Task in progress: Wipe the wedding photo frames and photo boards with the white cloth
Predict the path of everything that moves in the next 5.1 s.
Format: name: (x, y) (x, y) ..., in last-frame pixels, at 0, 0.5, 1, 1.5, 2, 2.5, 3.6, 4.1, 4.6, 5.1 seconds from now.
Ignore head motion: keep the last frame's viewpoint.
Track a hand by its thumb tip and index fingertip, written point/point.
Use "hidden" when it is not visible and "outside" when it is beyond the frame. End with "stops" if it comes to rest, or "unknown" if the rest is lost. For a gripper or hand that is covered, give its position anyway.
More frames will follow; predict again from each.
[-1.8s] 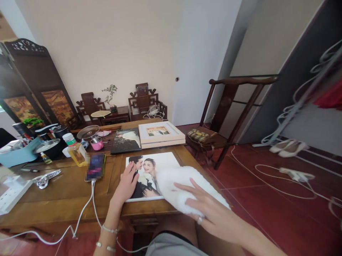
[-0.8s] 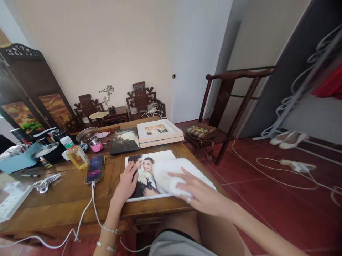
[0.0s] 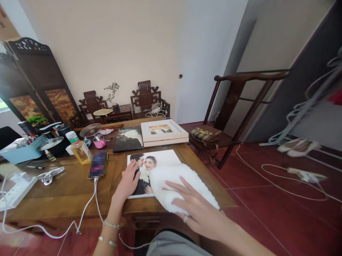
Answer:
white cloth: (179, 186) (162, 158) (160, 173) (158, 164) (178, 174) (153, 186) (162, 154) (188, 179) (170, 155) (189, 185)
left hand: (140, 172)/(140, 163) (139, 171)/(139, 162) (137, 171)/(139, 162) (136, 171)/(138, 162) (136, 171)/(139, 162) (130, 162)/(133, 157) (139, 172)/(142, 164) stops
right hand: (183, 212)/(174, 214) (159, 166)/(151, 165) (162, 191)/(155, 190) (156, 179)/(150, 180) (173, 188)/(168, 189) (153, 210)/(144, 210) (157, 155)/(157, 158) (183, 196)/(186, 201) (164, 159)/(167, 163) (184, 204)/(188, 209)

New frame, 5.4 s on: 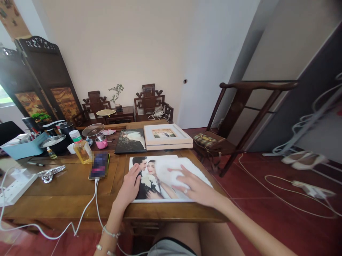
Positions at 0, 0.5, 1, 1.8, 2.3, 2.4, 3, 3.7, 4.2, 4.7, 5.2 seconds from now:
white cloth: (182, 174) (185, 178) (171, 164) (166, 175) (164, 176) (170, 195) (159, 160) (171, 170) (176, 181) (145, 156) (182, 165)
right hand: (175, 186)/(174, 187) (176, 195)/(175, 198) (163, 173)/(162, 174) (164, 190)/(161, 192) (163, 196)/(156, 197) (170, 218)/(160, 219) (152, 173)/(147, 173) (161, 180)/(157, 179) (170, 192)/(167, 194) (137, 159)/(138, 164) (175, 168)/(174, 170)

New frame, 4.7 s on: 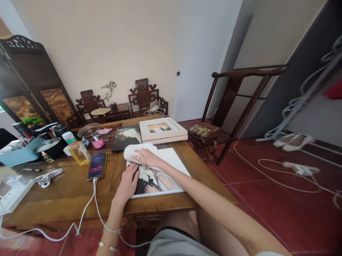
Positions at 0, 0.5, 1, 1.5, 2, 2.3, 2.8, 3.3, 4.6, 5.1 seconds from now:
white cloth: (141, 153) (177, 158) (177, 165) (176, 162) (169, 157) (170, 157) (170, 170) (170, 173) (163, 160) (160, 180)
right hand: (133, 156)/(134, 161) (170, 162)/(170, 163) (175, 176)/(174, 174) (171, 175)/(170, 176) (163, 164)/(164, 165) (163, 168)/(164, 170) (165, 184)/(165, 185) (167, 193)/(164, 196) (156, 171)/(155, 172) (163, 195)/(157, 199)

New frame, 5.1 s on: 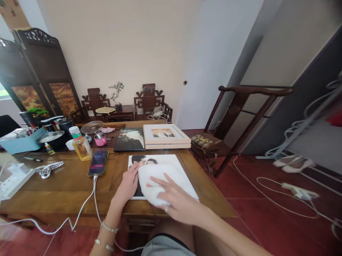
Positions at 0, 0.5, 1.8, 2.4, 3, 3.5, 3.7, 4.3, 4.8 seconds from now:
white cloth: (162, 184) (175, 162) (141, 156) (183, 161) (179, 164) (186, 175) (192, 192) (175, 158) (182, 184)
right hand: (163, 199)/(157, 202) (165, 170)/(161, 170) (132, 159)/(135, 164) (176, 164)/(176, 167) (173, 168)/(172, 171) (178, 184)/(181, 188) (188, 209)/(190, 213) (166, 163)/(169, 167) (177, 200)/(180, 204)

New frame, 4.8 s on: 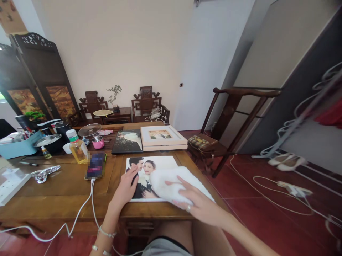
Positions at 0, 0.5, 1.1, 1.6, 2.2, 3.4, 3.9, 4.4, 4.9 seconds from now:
white cloth: (179, 185) (170, 164) (167, 170) (167, 167) (165, 169) (157, 164) (157, 170) (172, 182) (150, 188)
left hand: (138, 177)/(142, 168) (138, 177)/(141, 168) (138, 177)/(142, 168) (138, 177)/(142, 168) (138, 177)/(142, 168) (137, 176)/(142, 169) (137, 176)/(142, 168) (137, 176)/(142, 168) (130, 168)/(134, 161)
right hand: (174, 201)/(178, 205) (161, 172)/(163, 176) (158, 176)/(160, 180) (156, 172)/(159, 177) (156, 176)/(158, 180) (147, 171)/(150, 175) (148, 180)/(147, 182) (163, 194)/(163, 197) (142, 208)/(142, 211)

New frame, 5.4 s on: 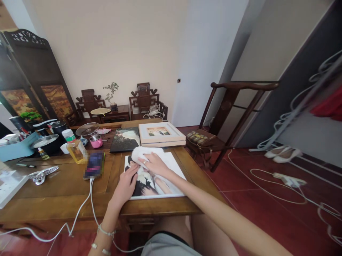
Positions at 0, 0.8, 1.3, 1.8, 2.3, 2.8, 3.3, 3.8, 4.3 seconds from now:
white cloth: (148, 156) (178, 163) (184, 179) (172, 160) (177, 177) (172, 163) (168, 170) (165, 168) (160, 161)
right hand: (139, 158)/(141, 166) (170, 164)/(171, 170) (173, 181)/(173, 185) (165, 161)/(169, 169) (172, 183)/(173, 188) (163, 169)/(166, 174) (160, 178)/(162, 182) (156, 177)/(157, 182) (151, 166)/(155, 173)

